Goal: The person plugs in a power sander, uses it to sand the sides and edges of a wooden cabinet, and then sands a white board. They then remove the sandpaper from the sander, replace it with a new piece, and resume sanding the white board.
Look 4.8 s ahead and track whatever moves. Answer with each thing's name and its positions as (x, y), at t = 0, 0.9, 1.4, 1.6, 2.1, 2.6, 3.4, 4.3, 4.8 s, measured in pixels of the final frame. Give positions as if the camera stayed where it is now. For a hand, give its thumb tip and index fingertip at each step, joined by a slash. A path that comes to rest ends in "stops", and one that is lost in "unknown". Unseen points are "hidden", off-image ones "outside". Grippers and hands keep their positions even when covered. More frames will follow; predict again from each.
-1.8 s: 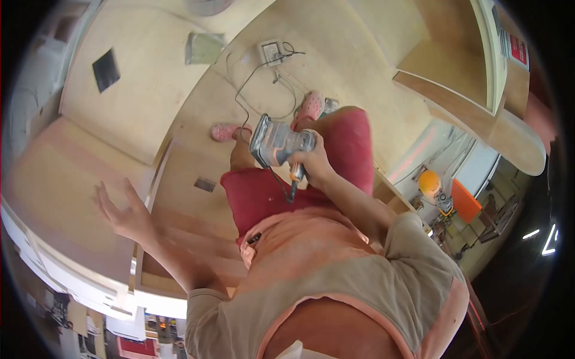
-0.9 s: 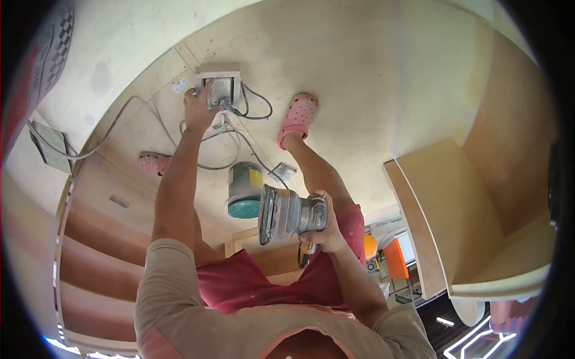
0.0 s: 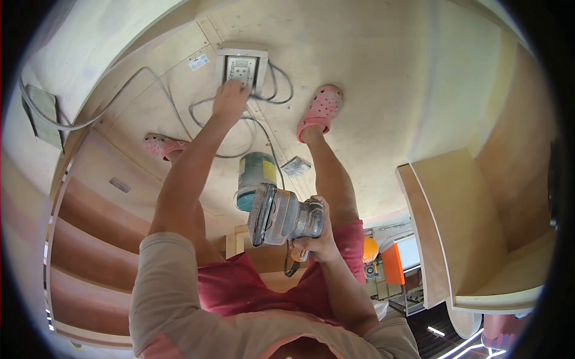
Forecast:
grey and orange power sander: (284, 216) (293, 212) (302, 213) (305, 212) (313, 210) (306, 213) (300, 225) hidden hidden
wooden extension socket box: (241, 71) (241, 71) (241, 71) (241, 71) (241, 71) (239, 72) (99, 237) (20, 208) (20, 208)
left hand: (246, 97)/(246, 91) (214, 109)/(209, 100) (229, 90)/(230, 97) (234, 89)/(235, 96) (238, 85)/(239, 93) (217, 85)/(209, 85) (118, 242)/(121, 235) unknown
right hand: (296, 245)/(310, 199) (307, 243)/(319, 201) (314, 244)/(324, 201) (317, 243)/(328, 199) (326, 241)/(336, 198) (315, 241)/(335, 203) (329, 254)/(322, 227) unknown

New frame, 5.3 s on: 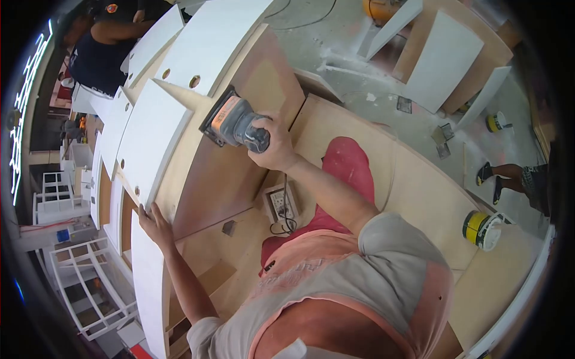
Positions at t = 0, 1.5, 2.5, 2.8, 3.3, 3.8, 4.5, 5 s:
grey and orange power sander: (234, 122) (280, 45) (274, 80) (279, 72) (277, 79) (279, 61) (257, 83) (275, 43)
right hand: (255, 141)/(259, 117) (295, 65)/(300, 38) (294, 97)/(287, 83) (305, 86)/(290, 80) (299, 97)/(288, 90) (301, 76)/(291, 67) (270, 104)/(280, 71) (279, 55)/(309, 34)

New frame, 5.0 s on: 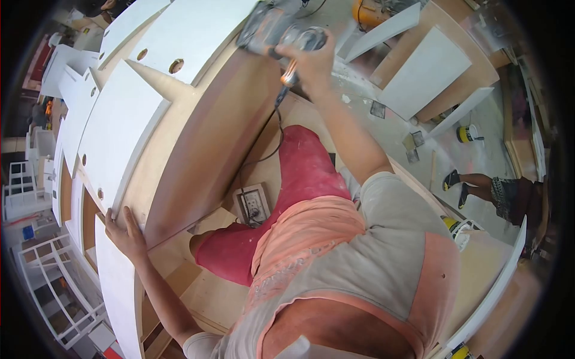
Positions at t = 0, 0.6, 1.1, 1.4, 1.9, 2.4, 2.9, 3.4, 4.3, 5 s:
grey and orange power sander: (277, 33) (276, 47) (279, 39) (263, 53) (282, 44) (256, 74) (264, 65) (271, 58) (264, 37) (254, 50)
left hand: (126, 208)/(109, 210) (122, 211)/(109, 212) (123, 211)/(110, 212) (124, 211)/(110, 211) (123, 211)/(111, 211) (123, 213)/(112, 215) (293, 133)/(277, 115) (301, 74)/(301, 70) (302, 47)/(301, 44) (287, 64)/(293, 62)
right hand: (281, 48)/(315, 30) (285, 64)/(302, 39) (297, 42)/(303, 41) (279, 63)/(294, 55) (300, 42)/(301, 45) (274, 83)/(282, 73) (287, 65)/(287, 63) (293, 57)/(294, 51) (289, 28)/(292, 15) (283, 41)/(290, 41)

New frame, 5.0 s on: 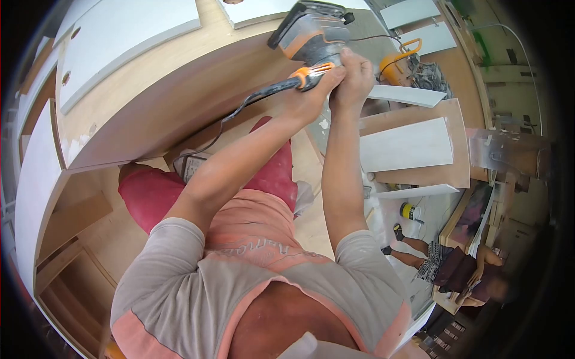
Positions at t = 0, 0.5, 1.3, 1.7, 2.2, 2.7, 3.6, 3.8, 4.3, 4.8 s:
grey and orange power sander: (315, 39) (314, 50) (289, 48) (291, 57) (273, 58) (221, 79) (229, 73) (218, 85) (220, 81) (202, 86)
left hand: (337, 73)/(339, 74) (337, 80)/(335, 84) (316, 86)/(316, 83) (321, 93)/(314, 84) (300, 95)/(302, 89) (243, 119)/(246, 117) (243, 118)/(250, 106) (238, 128)/(244, 115) (239, 127)/(244, 115) (232, 137)/(234, 121)
right hand: (344, 52)/(345, 55) (345, 59)/(344, 65) (328, 61)/(328, 65) (324, 72)/(319, 73) (308, 72)/(310, 71) (246, 98)/(260, 85) (236, 128)/(258, 73) (222, 132)/(244, 85) (223, 123)/(252, 84) (211, 124)/(238, 89)

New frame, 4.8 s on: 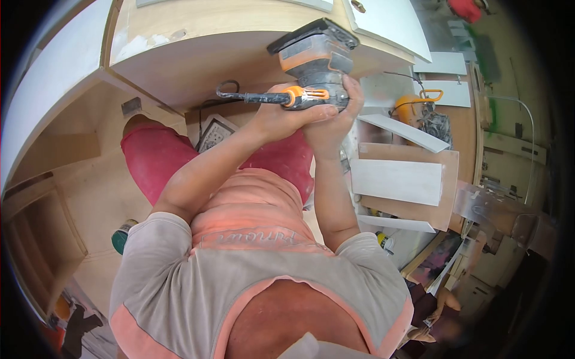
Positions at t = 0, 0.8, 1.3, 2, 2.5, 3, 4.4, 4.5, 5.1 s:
grey and orange power sander: (316, 60) (294, 64) (218, 64) (143, 85) (162, 78) (314, 71) (348, 74) (364, 78) (387, 84)
left hand: (329, 115)/(327, 102) (316, 112)/(312, 99) (229, 121)/(231, 100) (169, 132)/(160, 118) (177, 123)/(175, 114) (245, 158)/(240, 108) (150, 18)/(133, 3) (147, 22)/(128, 7) (146, 28)/(128, 8)
right hand: (303, 96)/(348, 79) (289, 102)/(332, 78) (219, 121)/(223, 88) (157, 133)/(141, 114) (170, 133)/(164, 104) (289, 101)/(338, 80) (330, 92)/(365, 91) (348, 93)/(377, 93) (376, 100)/(404, 98)

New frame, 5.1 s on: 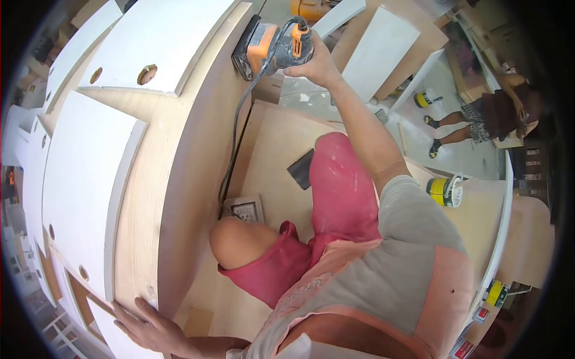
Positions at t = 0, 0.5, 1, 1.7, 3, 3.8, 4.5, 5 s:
grey and orange power sander: (270, 48) (266, 51) (268, 55) (411, 80) (407, 77) (295, 47) (276, 50) (262, 53)
left hand: (136, 300)/(112, 303) (129, 302)/(110, 318) (278, 9)/outside (270, 59)/(261, 78) (232, 51)/(225, 54) (289, 161)/(284, 145) unknown
right hand: (285, 71)/(295, 33) (280, 63)/(296, 31) (274, 77)/(287, 56) (408, 72)/(417, 67) (406, 67)/(411, 61) (304, 63)/(313, 47) unknown

